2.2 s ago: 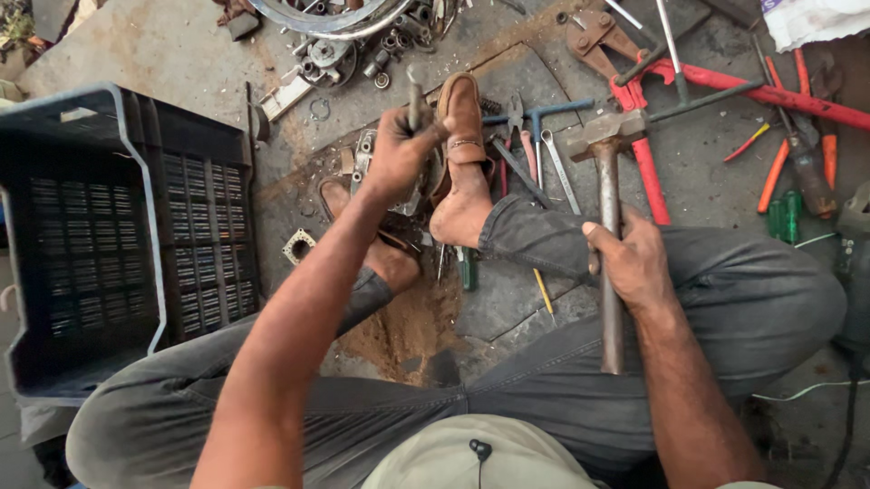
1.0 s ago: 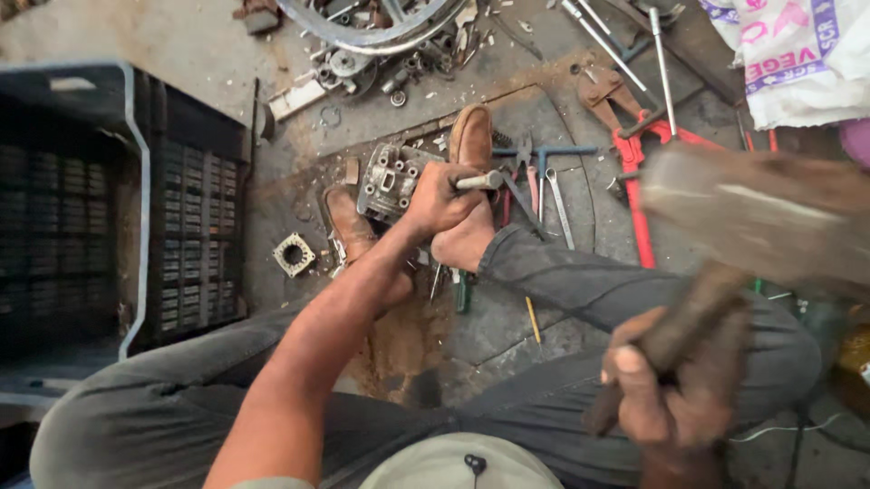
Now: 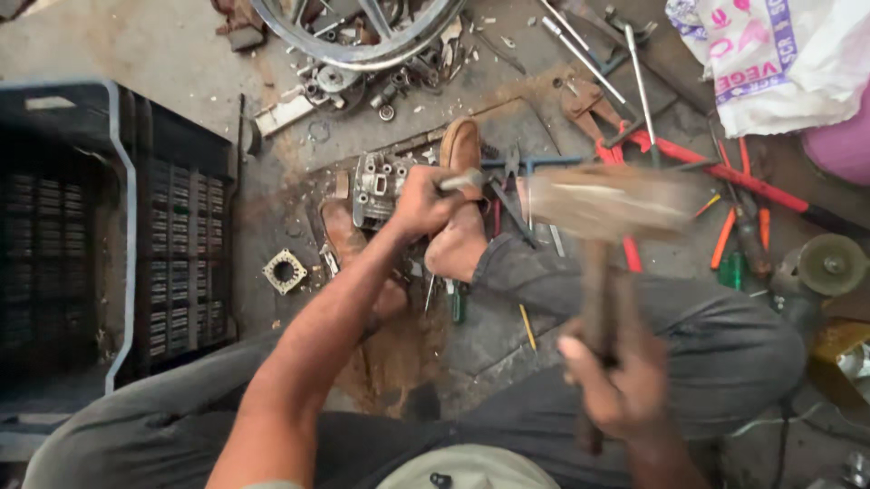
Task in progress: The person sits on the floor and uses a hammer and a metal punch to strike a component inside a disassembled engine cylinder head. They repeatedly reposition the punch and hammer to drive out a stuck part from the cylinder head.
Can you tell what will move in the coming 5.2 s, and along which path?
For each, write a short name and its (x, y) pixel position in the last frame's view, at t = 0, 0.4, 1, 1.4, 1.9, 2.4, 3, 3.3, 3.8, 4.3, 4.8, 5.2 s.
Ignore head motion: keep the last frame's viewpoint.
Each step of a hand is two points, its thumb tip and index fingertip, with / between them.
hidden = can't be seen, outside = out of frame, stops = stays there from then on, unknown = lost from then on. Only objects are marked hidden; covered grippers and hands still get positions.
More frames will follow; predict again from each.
sledge hammer with metal handle: (598, 272) (647, 270) (614, 283) (600, 279) (591, 249) (741, 234) (582, 253) (579, 255) (593, 252) (588, 254) (587, 252) (578, 255)
long steel punch: (449, 186) (440, 156) (462, 167) (467, 176) (477, 192) (432, 131) (370, 191) (377, 208) (422, 172) (446, 184) (444, 185) (453, 202)
finned engine cylinder head: (390, 192) (390, 192) (390, 192) (390, 192) (390, 192) (390, 192) (402, 197) (405, 205) stops
left hand: (457, 196)/(455, 193) (469, 167)/(462, 177) (483, 178)/(459, 186) (487, 187)/(466, 194) (484, 207)/(489, 204) (461, 150)/(444, 153) (400, 215)/(406, 171) (395, 238)/(419, 188) (464, 185)/(453, 186) (477, 190)/(465, 203) (473, 191)/(458, 205) (479, 205)/(459, 220)
right hand: (572, 340)/(612, 271) (605, 336)/(650, 265) (591, 337)/(633, 270) (581, 333)/(619, 265) (564, 297)/(583, 242) (692, 311)/(770, 222) (574, 278)/(591, 230) (573, 282)/(589, 233) (582, 276)/(604, 227) (581, 277)/(600, 230) (578, 276)/(596, 230) (574, 287)/(592, 233)

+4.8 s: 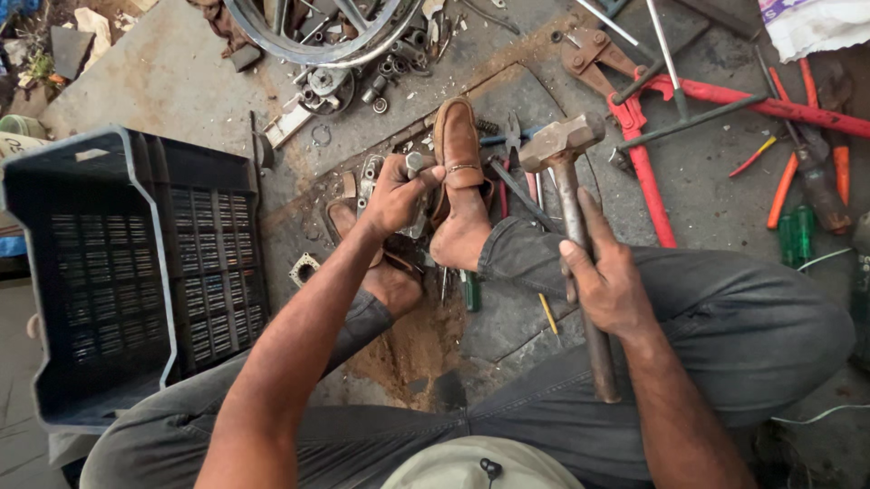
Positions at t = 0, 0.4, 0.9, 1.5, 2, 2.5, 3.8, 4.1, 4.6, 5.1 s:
sledge hammer with metal handle: (572, 217) (556, 224) (545, 258) (712, 281) (637, 270) (568, 276) (566, 207) (571, 225) (581, 219) (581, 216)
long steel punch: (411, 171) (424, 187) (440, 194) (442, 196) (412, 156) (414, 161) (347, 135) (342, 194) (319, 186) (334, 194)
left hand: (442, 172)/(430, 189) (451, 185)/(435, 204) (460, 202)/(463, 193) (457, 206)/(454, 203) (438, 170)/(427, 175) (434, 174)/(418, 181) (383, 156)/(359, 131) (376, 211)/(380, 156) (355, 207)/(363, 152) (369, 211)/(375, 157)
right hand: (563, 247)/(582, 190) (555, 261)/(570, 197) (550, 326)/(565, 249) (586, 361)/(601, 336) (612, 347)/(653, 251) (569, 331)/(587, 254) (559, 227)/(569, 170) (562, 238)/(572, 186) (574, 236)/(588, 185) (573, 234)/(588, 185)

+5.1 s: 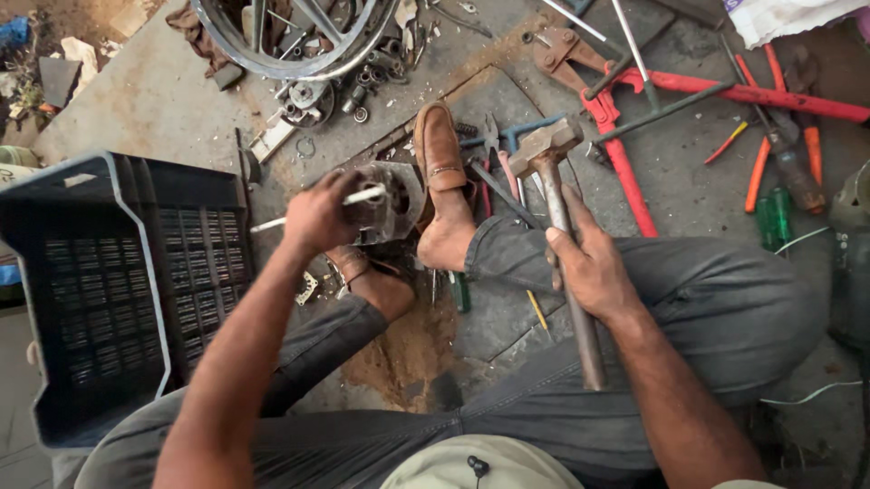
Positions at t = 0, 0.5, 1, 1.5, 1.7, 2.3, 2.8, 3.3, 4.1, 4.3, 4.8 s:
sledge hammer with metal handle: (559, 217) (557, 225) (559, 236) (567, 252) (565, 256) (564, 249) (556, 250) (561, 233) (530, 229) (516, 231) (522, 233)
long steel punch: (319, 211) (340, 229) (337, 243) (353, 213) (350, 175) (408, 173) (413, 176) (422, 188) (409, 180) (412, 184) (425, 189)
finned engine cylinder head: (377, 204) (381, 214) (374, 222) (385, 225) stops
left hand: (355, 225)/(358, 172) (376, 243)/(384, 193) (384, 255)/(374, 202) (375, 226)/(371, 203) (370, 175)/(366, 189) (432, 174)/(423, 197) (437, 178)/(418, 201) (444, 201)/(421, 207) (430, 197)/(405, 205) (432, 201)/(408, 206) (437, 209)/(437, 203)
right hand: (551, 236)/(564, 187) (549, 243)/(560, 193) (552, 255)/(561, 201) (561, 270)/(572, 214) (559, 276)/(572, 218) (557, 272)/(571, 215) (551, 276)/(565, 216) (554, 301)/(584, 220) (536, 283)/(546, 210) (526, 284)/(534, 209) (533, 295)/(548, 221)

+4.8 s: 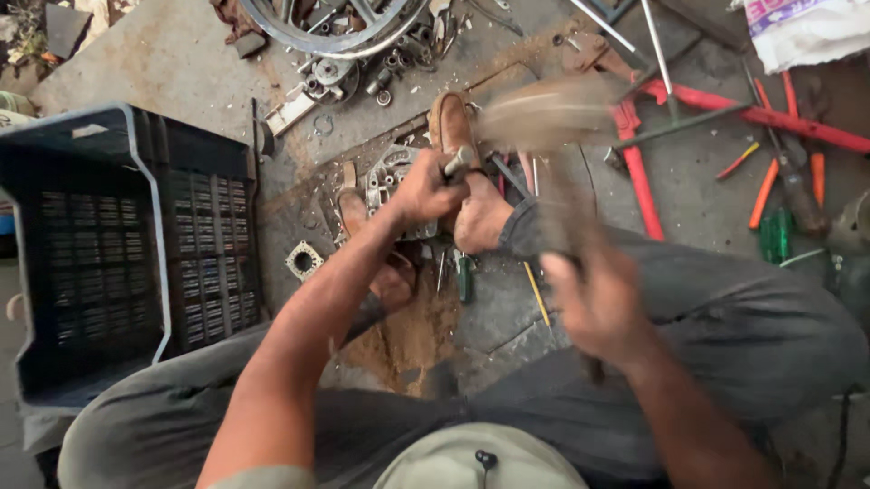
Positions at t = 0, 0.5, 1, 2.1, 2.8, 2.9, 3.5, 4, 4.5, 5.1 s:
sledge hammer with metal handle: (560, 201) (552, 215) (621, 179) (603, 188) stops
long steel punch: (451, 167) (455, 176) (401, 154) (364, 210) (360, 213) (361, 211) (359, 212) (360, 207) (348, 198) (354, 219)
finned engine cylinder head: (402, 193) (402, 193) (402, 193) (411, 205) (403, 210) (403, 206) (403, 208) (406, 204) (408, 205) (420, 247)
left hand: (461, 188)/(461, 182) (461, 198)/(456, 191) (447, 168)/(422, 177) (407, 233)/(402, 175) (406, 236)/(397, 184) (405, 236)/(397, 183) (403, 239)/(396, 183) (398, 224)/(396, 181) (395, 215)/(379, 168) (369, 224)/(391, 217)
right hand: (564, 262)/(588, 189) (555, 264)/(577, 197) (611, 198)/(637, 143) (461, 210)/(454, 196) (435, 203)/(440, 204) (433, 201)/(437, 202) (427, 203)/(438, 195) (429, 199)/(433, 195) (505, 177)/(505, 165) (468, 225)/(468, 205)

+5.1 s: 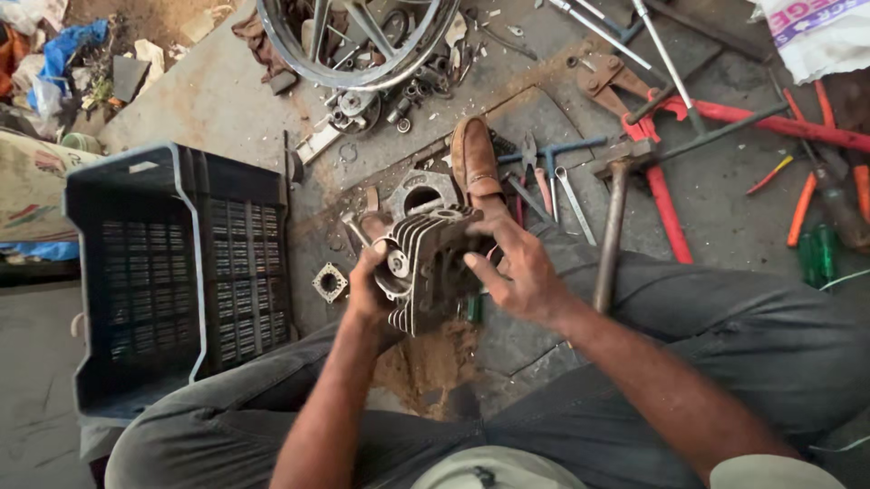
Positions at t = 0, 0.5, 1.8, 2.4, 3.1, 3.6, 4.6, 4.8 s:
long steel punch: (364, 240) (381, 259) (379, 262) (368, 214) (424, 168) (428, 172) (527, 200) (492, 206)
finned engine cylinder head: (428, 269) (440, 277) (429, 240) (419, 206) (421, 197) (421, 197) (423, 209) (424, 209)
left hand: (378, 246)/(401, 237) (393, 260)/(420, 243) (429, 272)/(409, 223) (411, 234)/(407, 184) (453, 157)/(455, 177) (457, 165)/(445, 187) (441, 218)/(416, 193) (434, 244)/(413, 182)
right hand: (472, 254)/(473, 232) (449, 280)/(465, 262) (488, 261)/(480, 228) (485, 252)/(481, 221) (519, 210)/(522, 178) (521, 209)/(523, 177) (539, 197)/(541, 190) (513, 205)/(514, 193)

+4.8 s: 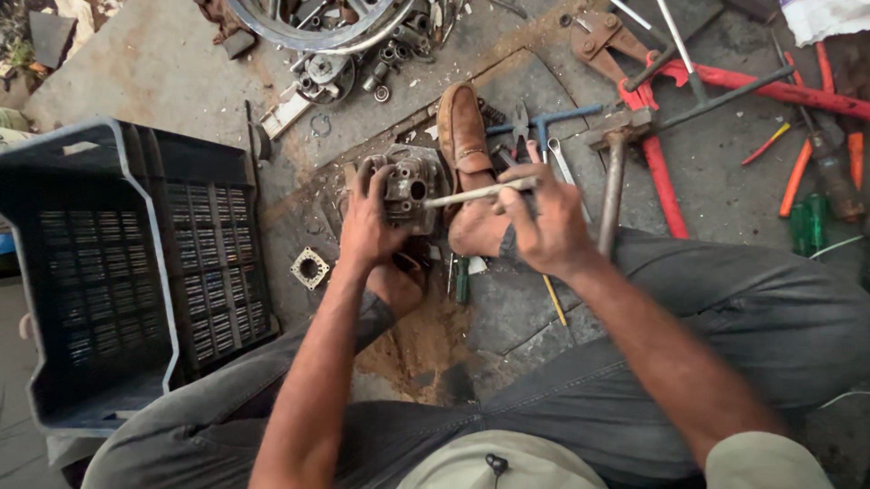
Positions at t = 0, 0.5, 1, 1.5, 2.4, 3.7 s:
sledge hammer with metal handle: (613, 190) (613, 190) (613, 190) (611, 183) (541, 255) (826, 322)
long steel punch: (481, 193) (450, 194) (453, 196) (454, 208) (433, 194) (442, 192)
left hand: (415, 231)/(389, 165) (409, 226)/(380, 175) (457, 221)/(449, 154) (495, 202)/(483, 202) (468, 193)/(459, 179) (469, 187)/(462, 183)
right hand: (504, 191)/(505, 178) (465, 199)/(467, 184) (451, 205)/(456, 190) (586, 142)/(613, 113) (500, 299)/(507, 283) (597, 312)/(589, 293)

